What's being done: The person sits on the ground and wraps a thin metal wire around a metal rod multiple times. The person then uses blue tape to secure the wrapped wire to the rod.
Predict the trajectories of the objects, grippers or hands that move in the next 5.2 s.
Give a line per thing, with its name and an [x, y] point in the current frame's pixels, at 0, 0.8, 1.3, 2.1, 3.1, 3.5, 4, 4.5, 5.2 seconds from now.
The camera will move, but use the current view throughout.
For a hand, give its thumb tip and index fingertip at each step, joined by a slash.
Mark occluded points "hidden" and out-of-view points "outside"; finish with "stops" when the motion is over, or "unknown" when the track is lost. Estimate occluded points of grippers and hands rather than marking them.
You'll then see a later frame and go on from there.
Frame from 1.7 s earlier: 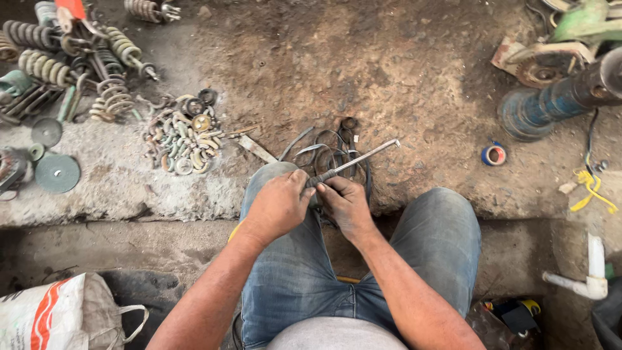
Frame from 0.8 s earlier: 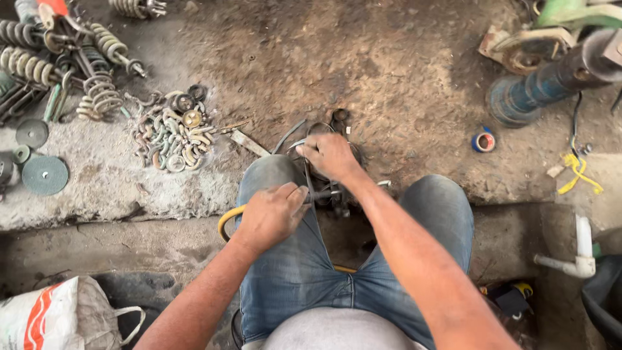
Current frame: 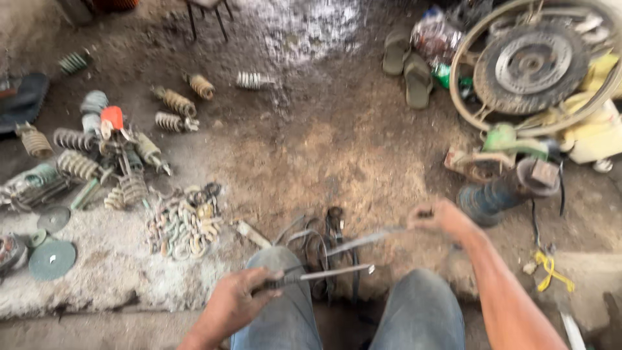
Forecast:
metal rod nozzle with yellow hose: [309, 276] [328, 258] [311, 231] [311, 268] [325, 253] [324, 248] [310, 237] [317, 265] [326, 295]
long thin dark gray wrapping strip: [367, 239] [354, 237] [304, 260] [327, 253] [312, 267] [310, 260] [302, 263] [304, 244] [352, 284]
left hand: [277, 295]/[277, 275] [296, 273]/[297, 257] [294, 253]/[289, 241] [302, 282]/[311, 268] [303, 274]/[298, 259] [300, 271]/[300, 253] [292, 256]/[287, 243] [298, 278]/[300, 263] [291, 309]/[300, 291]
right hand: [407, 226]/[407, 218] [306, 271]/[303, 278] [304, 271]/[308, 286] [302, 252]/[311, 254] [310, 271]/[300, 272] [307, 263]/[307, 273] [306, 273]/[310, 285] [300, 235]/[311, 239] [379, 284]/[373, 272]

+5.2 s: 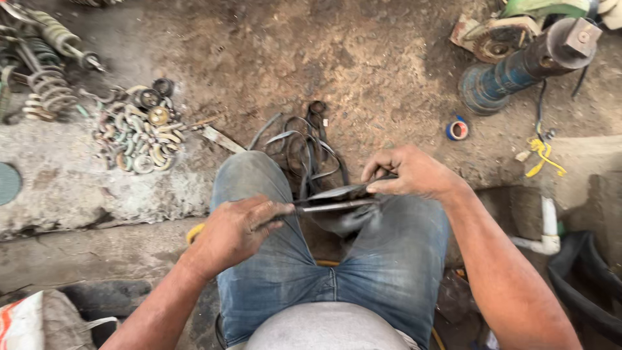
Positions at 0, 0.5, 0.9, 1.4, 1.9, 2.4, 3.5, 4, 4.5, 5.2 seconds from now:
metal rod nozzle with yellow hose: [316, 208] [217, 207] [173, 208] [315, 189] [329, 140] [330, 141] [328, 133] [332, 162] [323, 169] [339, 171]
long thin dark gray wrapping strip: [345, 192] [358, 154] [346, 160] [296, 203] [304, 155] [304, 157] [317, 152] [319, 143] [331, 165] [321, 169]
left hand: [277, 225]/[285, 206] [196, 234]/[198, 215] [146, 246]/[145, 228] [277, 222]/[277, 198] [303, 172]/[302, 150] [302, 162]/[282, 155] [307, 155]/[302, 137] [309, 168]/[314, 161] [303, 180]/[314, 172] [308, 193]/[309, 174]
right hand: [375, 190]/[368, 179] [484, 140]/[481, 131] [503, 144]/[505, 133] [291, 218]/[281, 190] [305, 162]/[303, 168] [311, 154]/[306, 156] [324, 154]/[321, 164] [324, 139]/[330, 140] [337, 167]/[340, 161] [320, 174]/[307, 153]

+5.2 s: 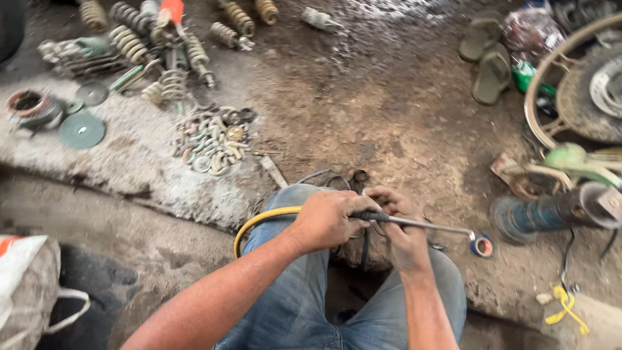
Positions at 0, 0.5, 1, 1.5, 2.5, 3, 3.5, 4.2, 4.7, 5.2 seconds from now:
metal rod nozzle with yellow hose: [398, 221] [388, 209] [392, 193] [381, 185] [374, 210] [396, 206] [387, 188] [383, 216] [393, 214] [394, 215]
long thin dark gray wrapping strip: [377, 217] [362, 211] [368, 198] [364, 207] [369, 207] [395, 215] [367, 195] [371, 202] [410, 214] [429, 219]
left hand: [368, 228]/[376, 211] [362, 220]/[366, 203] [363, 204]/[364, 189] [357, 198]/[358, 185] [358, 215]/[370, 208] [371, 212]/[377, 198] [364, 196]/[366, 181] [361, 213]/[363, 205] [372, 218]/[376, 208] [374, 217]/[378, 207]
right hand: [374, 221]/[370, 199] [370, 207]/[364, 209] [373, 192]/[366, 201] [363, 221]/[362, 236] [364, 199]/[373, 204] [443, 223]/[461, 188] [367, 206]/[364, 207] [372, 181]/[379, 179] [429, 221]/[434, 221] [460, 226]/[459, 217]

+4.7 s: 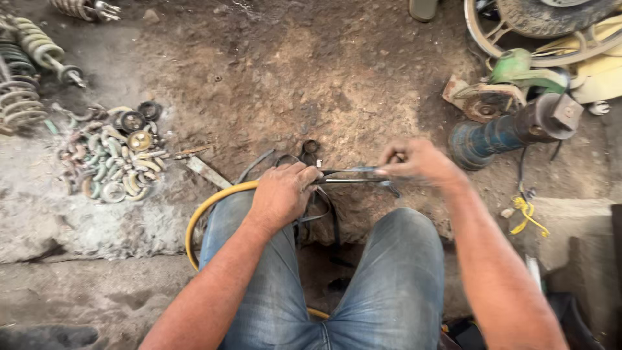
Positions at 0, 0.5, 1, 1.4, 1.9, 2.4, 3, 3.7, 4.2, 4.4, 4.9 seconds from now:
metal rod nozzle with yellow hose: [335, 180] [336, 184] [329, 168] [344, 171] [321, 152] [307, 153] [314, 161] [323, 187] [328, 185] [332, 182] [324, 184]
long thin dark gray wrapping strip: [355, 170] [376, 166] [384, 153] [322, 179] [314, 179] [321, 189] [301, 179] [317, 191] [334, 198] [328, 198] [314, 203]
roll of blue tape: [449, 183] [449, 183] [449, 183] [449, 183] [449, 183] [449, 183] [449, 183] [449, 183] [449, 183] [450, 185] [445, 160]
left hand: [314, 191]/[316, 178] [316, 191]/[317, 179] [306, 181]/[304, 169] [317, 187]/[314, 171] [300, 171]/[292, 157] [291, 167]/[284, 152] [293, 179]/[289, 167] [298, 188]/[309, 174] [311, 193]/[310, 178] [310, 191]/[307, 178] [307, 191]/[301, 180]
right hand: [376, 174]/[381, 170] [408, 166]/[406, 155] [451, 149]/[468, 130] [325, 189]/[322, 157] [318, 190]/[327, 204] [351, 108]/[381, 138] [301, 180]/[302, 184] [306, 169]/[314, 176] [354, 174]/[359, 170] [449, 172]/[456, 172] [437, 175]/[442, 168]

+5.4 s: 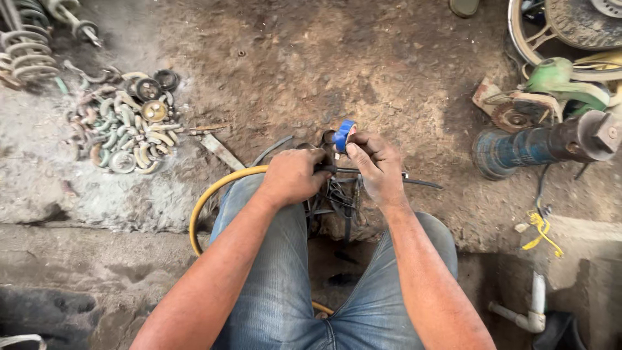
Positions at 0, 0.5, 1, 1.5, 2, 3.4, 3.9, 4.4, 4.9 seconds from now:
metal rod nozzle with yellow hose: [342, 169] [345, 178] [340, 176] [350, 170] [360, 169] [349, 156] [340, 155] [350, 151] [364, 166]
long thin dark gray wrapping strip: [332, 187] [340, 195] [340, 197] [343, 193] [342, 191] [337, 194] [340, 187] [347, 182] [341, 198]
roll of blue tape: [344, 136] [343, 157] [337, 154] [344, 159] [352, 157] [337, 134] [324, 134] [335, 158] [349, 190]
left hand: [329, 177]/[322, 165] [328, 176]/[321, 168] [334, 178]/[320, 166] [332, 175]/[323, 163] [336, 177]/[329, 164] [329, 168]/[324, 149] [337, 167]/[331, 149] [335, 161]/[329, 148] [343, 182]/[340, 174]
right hand: [347, 147]/[345, 144] [351, 163]/[346, 149] [342, 161]/[338, 149] [370, 163]/[371, 164] [345, 169]/[353, 151] [340, 149]/[338, 123] [330, 144]/[336, 139] [379, 168]/[384, 168] [327, 194]/[335, 180]

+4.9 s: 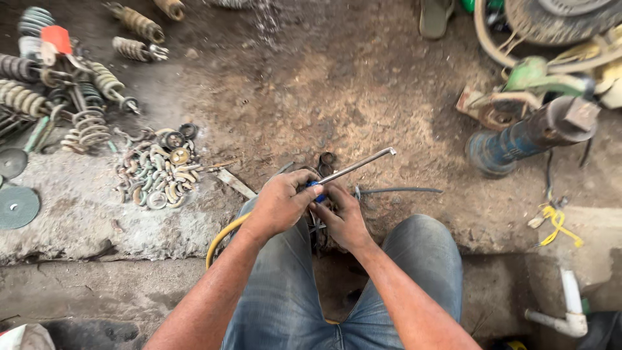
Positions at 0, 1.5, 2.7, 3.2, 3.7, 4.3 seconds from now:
metal rod nozzle with yellow hose: [335, 175] [346, 209] [343, 246] [364, 257] [341, 218] [372, 229]
long thin dark gray wrapping strip: [321, 206] [316, 221] [309, 252] [314, 259] [309, 225] [333, 231]
roll of blue tape: [318, 194] [339, 231] [325, 253] [340, 231] [346, 248] [344, 272]
left hand: [318, 191]/[317, 186] [308, 228]/[304, 214] [312, 262]/[303, 249] [309, 274]/[303, 255] [303, 237]/[297, 226] [320, 244]/[311, 230]
right hand: [311, 206]/[316, 192] [327, 250]/[340, 241] [373, 257]/[333, 243] [325, 242]/[326, 229] [334, 276]/[335, 249] [331, 293]/[329, 278]

